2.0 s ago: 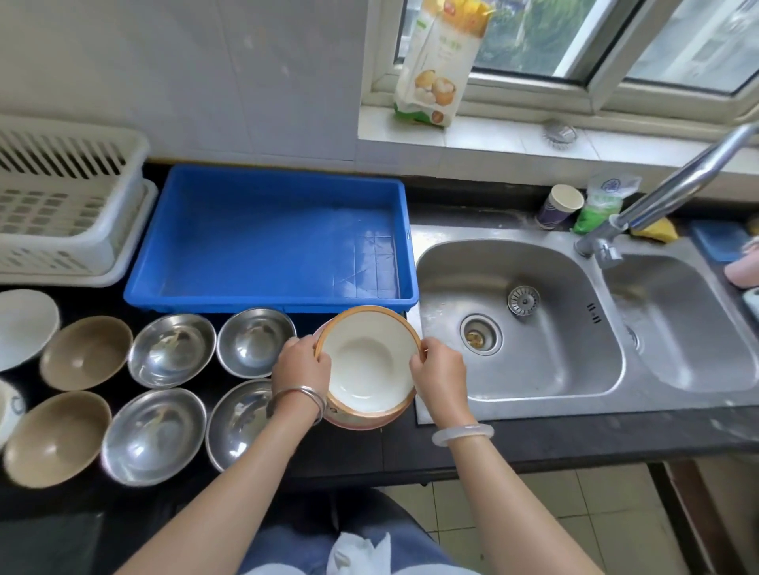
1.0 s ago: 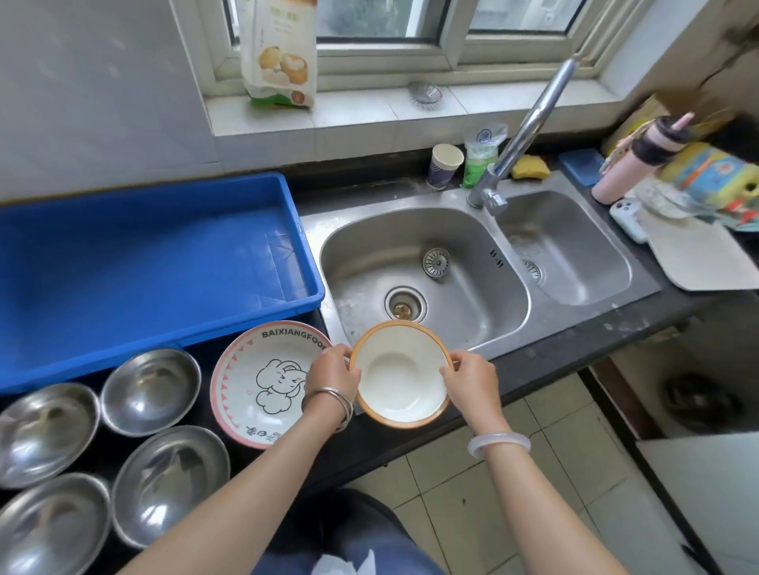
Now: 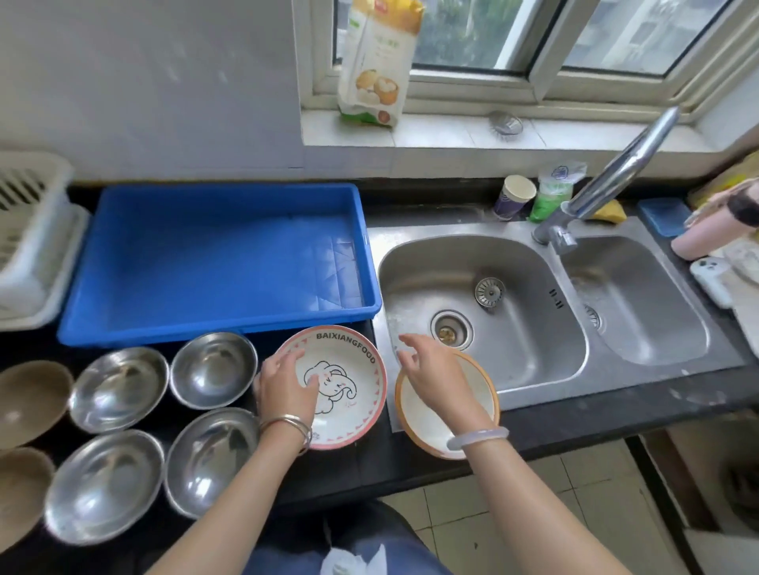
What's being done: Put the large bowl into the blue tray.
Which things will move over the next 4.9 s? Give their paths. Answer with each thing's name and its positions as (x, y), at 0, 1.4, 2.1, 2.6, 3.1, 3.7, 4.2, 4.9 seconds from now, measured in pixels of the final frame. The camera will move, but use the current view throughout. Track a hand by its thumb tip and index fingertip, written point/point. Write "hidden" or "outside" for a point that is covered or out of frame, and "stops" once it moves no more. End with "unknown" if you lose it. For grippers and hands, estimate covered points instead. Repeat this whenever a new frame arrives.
large elephant-print bowl: (326, 387) (232, 272) (194, 268) (184, 261) (166, 238) (157, 232) (167, 266) (167, 266)
left hand: (312, 373)/(301, 350) (155, 288)/(164, 283) (118, 274)/(140, 271) (137, 284)/(146, 284) (130, 265)/(142, 264) (147, 275)/(135, 264) (332, 323)/(332, 313) (397, 389)/(405, 363)
right hand: (400, 348)/(401, 333) (279, 246)/(275, 251) (234, 261)/(227, 262) (210, 267)/(204, 267) (197, 249)/(195, 248) (195, 245)/(199, 248) (371, 304)/(363, 296) (487, 395)/(477, 383)

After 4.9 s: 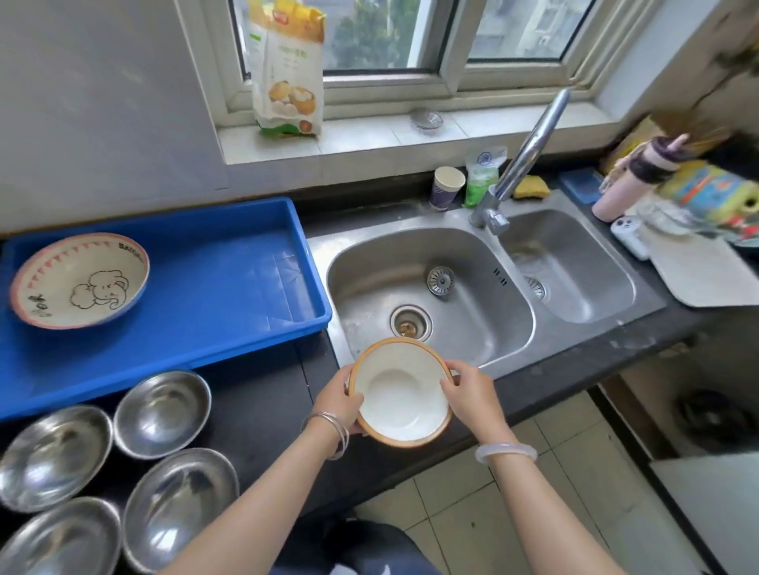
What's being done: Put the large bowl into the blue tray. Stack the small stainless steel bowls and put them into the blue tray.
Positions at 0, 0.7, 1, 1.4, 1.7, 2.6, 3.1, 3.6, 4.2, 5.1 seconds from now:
large orange-rimmed bowl: (401, 391) (178, 288) (85, 266) (76, 269) stops
small stainless steel bowl: (163, 414) (163, 414) (163, 414) (163, 414) (163, 414) (163, 414) (163, 412) (177, 404) (208, 419) (213, 424)
small stainless steel bowl: (178, 507) (178, 507) (178, 507) (178, 507) (178, 507) (178, 507) (192, 506) (207, 489) (218, 463) (222, 470)
left hand: (360, 393)/(364, 366) (122, 314)/(120, 304) (25, 295)/(30, 283) (23, 296)/(29, 285) (28, 298)/(35, 289) (79, 374)/(83, 369) (146, 487)/(156, 463) (164, 471)/(166, 460) (166, 441)/(169, 427) (177, 439)/(176, 427)
right hand: (446, 381)/(436, 371) (236, 274)/(225, 263) (140, 249)/(135, 253) (127, 251)/(128, 258) (129, 254)/(125, 259) (145, 291)/(134, 287) (201, 399)/(207, 402) (227, 390)/(212, 397) (249, 391)/(252, 398) (247, 398)/(253, 392)

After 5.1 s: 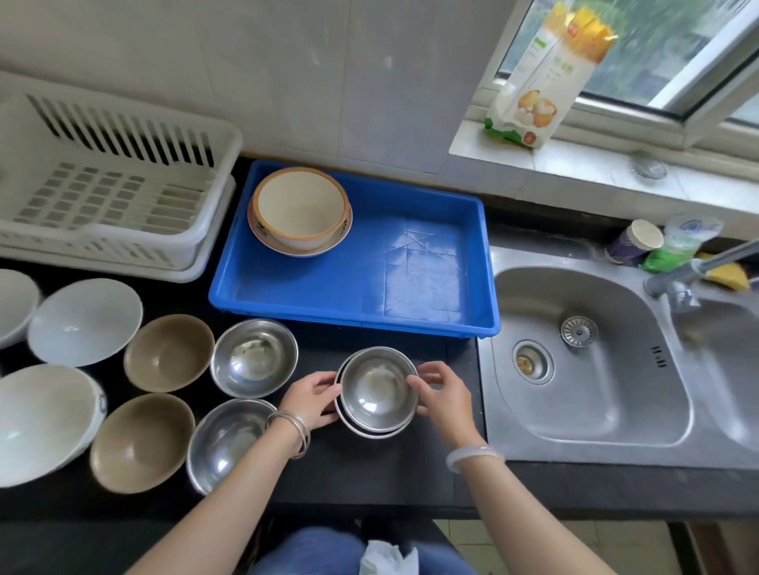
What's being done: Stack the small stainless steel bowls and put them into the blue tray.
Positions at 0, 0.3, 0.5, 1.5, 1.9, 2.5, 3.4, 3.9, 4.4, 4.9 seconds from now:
small stainless steel bowl: (379, 389) (376, 391) (376, 386) (394, 247) (391, 230) (385, 213) (390, 221) stops
small stainless steel bowl: (370, 432) (372, 434) (372, 431) (389, 284) (387, 267) (383, 248) (390, 242) stops
small stainless steel bowl: (254, 358) (254, 358) (254, 358) (254, 358) (254, 358) (254, 358) (254, 358) (257, 361) (295, 350) (313, 378)
small stainless steel bowl: (228, 445) (228, 445) (228, 445) (228, 445) (228, 445) (228, 445) (228, 445) (252, 450) (282, 423) (304, 413)
left hand: (340, 386)/(341, 375) (344, 388)/(345, 374) (341, 387)/(345, 365) (368, 256)/(365, 247) (376, 249)/(370, 239) (367, 234)/(362, 234) (270, 370)/(265, 354) (217, 416)/(225, 408) (244, 404)/(244, 403) (265, 385)/(266, 379)
right hand: (408, 377)/(414, 374) (402, 381)/(406, 374) (401, 373)/(404, 363) (418, 246)/(413, 246) (414, 237)/(411, 237) (407, 228)/(407, 228) (330, 339)/(321, 345) (294, 359)/(289, 358) (338, 350)/(325, 352) (354, 365)/(345, 368)

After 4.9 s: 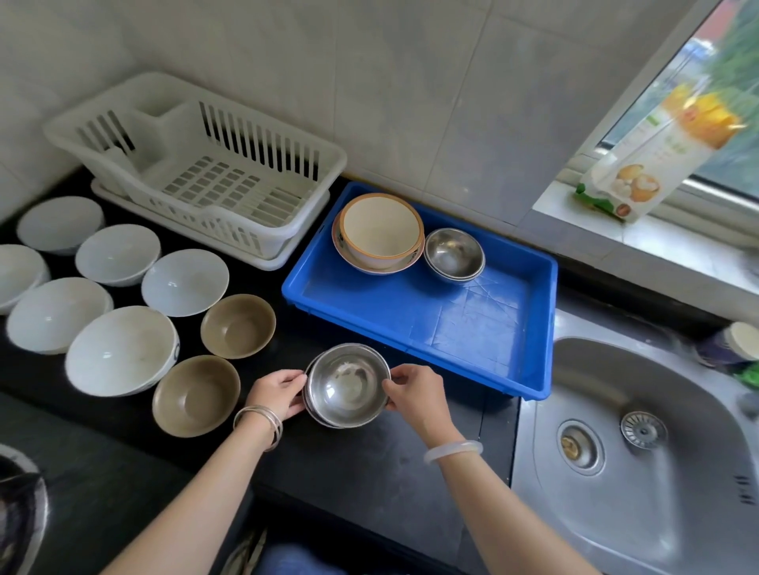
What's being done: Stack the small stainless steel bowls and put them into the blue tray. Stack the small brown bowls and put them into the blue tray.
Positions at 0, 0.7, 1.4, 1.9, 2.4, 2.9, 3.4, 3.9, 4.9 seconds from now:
small stainless steel bowl: (350, 384) (345, 386) (442, 274) (466, 244) (460, 247) stops
small stainless steel bowl: (332, 417) (342, 423) (438, 306) (461, 270) stops
small brown bowl: (238, 326) (238, 326) (238, 326) (238, 326) (238, 326) (238, 326) (238, 326) (240, 325) (249, 387)
small brown bowl: (196, 395) (196, 395) (196, 395) (196, 395) (196, 395) (196, 395) (196, 395) (214, 391) (266, 418)
left hand: (306, 378)/(308, 373) (311, 385)/(312, 373) (409, 273)/(409, 261) (439, 245)/(441, 240) (442, 254)/(432, 236) (439, 261)/(431, 240) (336, 323)/(343, 311) (190, 416)/(185, 383) (201, 398)/(216, 392)
right hand: (390, 385)/(381, 385) (377, 381)/(370, 375) (475, 278)/(468, 275) (495, 253)/(485, 253) (488, 256)/(478, 261) (496, 262)/(493, 261) (401, 308)/(389, 317) (272, 330)/(282, 318) (286, 374)/(275, 361)

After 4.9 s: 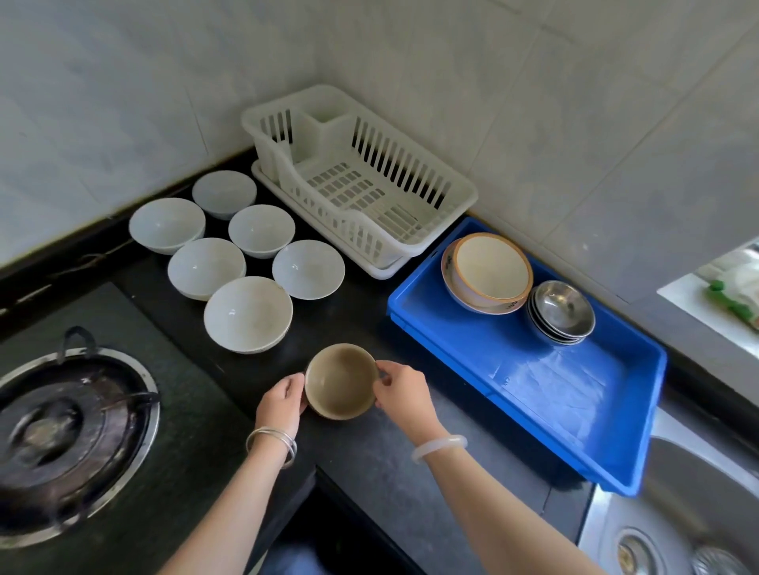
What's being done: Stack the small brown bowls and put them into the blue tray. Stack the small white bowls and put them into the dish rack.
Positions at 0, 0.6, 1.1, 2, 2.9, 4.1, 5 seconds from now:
small brown bowl: (342, 381) (357, 368) (529, 337) (610, 365) (626, 350) (596, 345) (596, 345)
small brown bowl: (332, 413) (351, 401) (502, 369) (580, 389) (600, 371) (585, 361) (585, 361)
small white bowl: (308, 269) (308, 269) (308, 269) hidden hidden (305, 270) (262, 297)
white bowl with small print: (248, 314) (248, 314) (248, 314) hidden hidden (244, 313) (243, 336)
left hand: (298, 377)/(308, 375) (322, 372)/(326, 360) (493, 327)/(497, 322) (582, 371)/(578, 356) (597, 366)/(593, 354) (259, 351)/(241, 326) (204, 331)/(210, 318)
right hand: (378, 380)/(368, 364) (388, 369)/(386, 352) (551, 359)/(547, 340) (605, 395)/(604, 384) (626, 380)/(619, 370) (325, 292)/(329, 293) (298, 298)/(289, 302)

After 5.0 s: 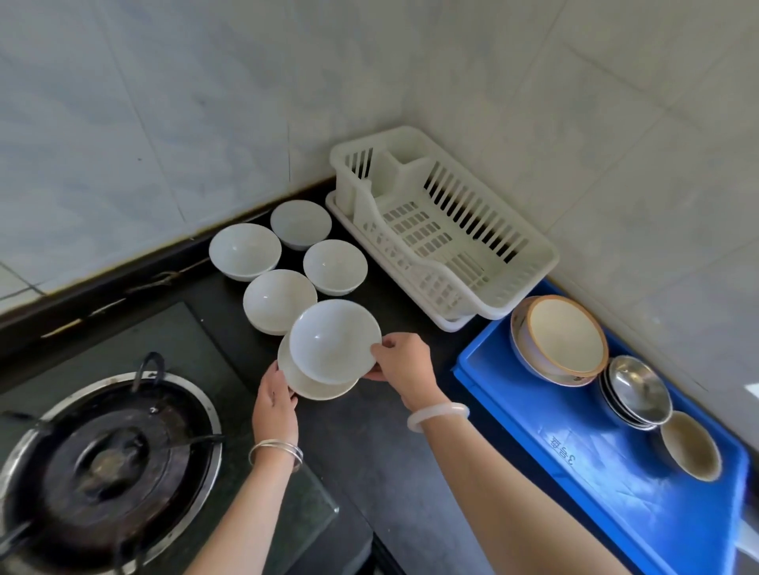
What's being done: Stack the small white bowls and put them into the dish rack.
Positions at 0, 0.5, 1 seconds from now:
small white bowl: (334, 340) (323, 356) (322, 356)
white bowl with small print: (311, 379) (318, 392) (322, 394)
right hand: (376, 349)/(367, 353) (368, 358)/(364, 364) (353, 363)/(346, 347)

